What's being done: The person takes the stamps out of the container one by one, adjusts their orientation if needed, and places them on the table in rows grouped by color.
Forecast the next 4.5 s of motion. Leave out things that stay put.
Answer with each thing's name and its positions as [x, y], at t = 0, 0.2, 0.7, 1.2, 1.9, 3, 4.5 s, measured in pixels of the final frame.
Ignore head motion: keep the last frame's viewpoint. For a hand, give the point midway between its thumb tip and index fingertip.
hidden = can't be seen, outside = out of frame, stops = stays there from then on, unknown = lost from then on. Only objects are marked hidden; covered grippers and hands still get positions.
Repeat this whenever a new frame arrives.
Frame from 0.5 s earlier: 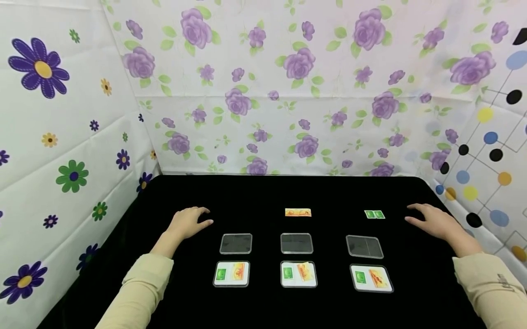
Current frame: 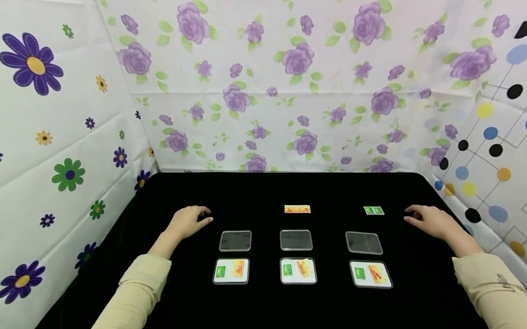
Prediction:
left hand: [209, 215] [209, 216] [207, 225] [206, 231] [212, 249] [218, 263] [218, 268]
right hand: [398, 215] [397, 216] [394, 220] [387, 223] [380, 222] [338, 239] [276, 276]

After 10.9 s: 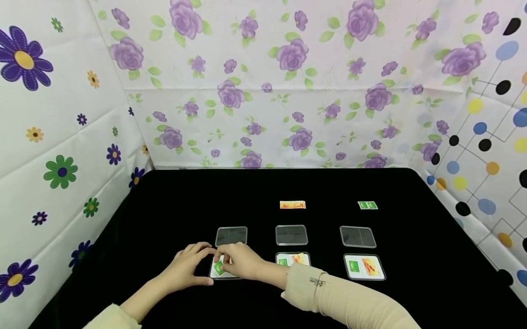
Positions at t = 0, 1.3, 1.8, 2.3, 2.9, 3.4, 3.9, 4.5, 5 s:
green postage stamp: [220, 268] [255, 262] [267, 261] [281, 253] [295, 238] [304, 230] [315, 220] [329, 204] [342, 200]
right hand: [216, 262] [250, 257] [263, 256] [277, 249] [291, 234] [299, 227] [310, 217] [324, 201] [337, 197]

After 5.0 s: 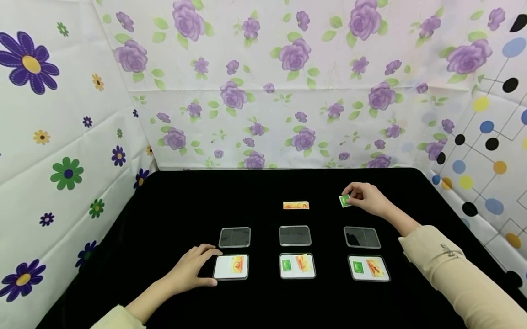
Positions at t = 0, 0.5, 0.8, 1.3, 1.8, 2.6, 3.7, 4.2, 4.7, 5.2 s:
green postage stamp: [345, 200] [352, 201] [357, 203] stops
right hand: [340, 197] [346, 198] [350, 201] [351, 205] [352, 204] [352, 203] [349, 206] [349, 205] [348, 205] [344, 205]

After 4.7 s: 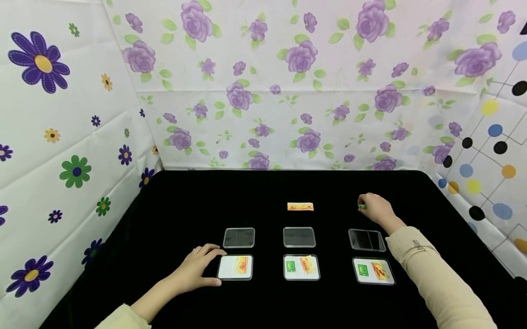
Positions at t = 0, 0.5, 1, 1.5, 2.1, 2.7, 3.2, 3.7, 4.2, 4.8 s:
right hand: [352, 207] [349, 207] [346, 209] [340, 213] [331, 223] [322, 227] [312, 233] [297, 238] [280, 240] [263, 244]

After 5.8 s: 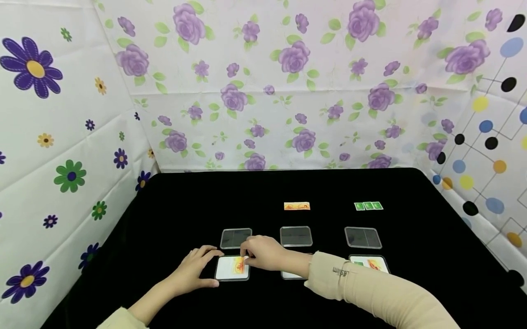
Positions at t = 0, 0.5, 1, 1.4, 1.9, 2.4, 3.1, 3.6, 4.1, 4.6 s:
yellow-orange postage stamp: [238, 265] [238, 265] [238, 266] [238, 266] [238, 265] [238, 265] [238, 265] [240, 265] [255, 254] [268, 242]
right hand: [240, 258] [238, 260] [238, 262] [238, 261] [239, 260] [239, 259] [239, 257] [242, 255] [253, 245] [268, 234]

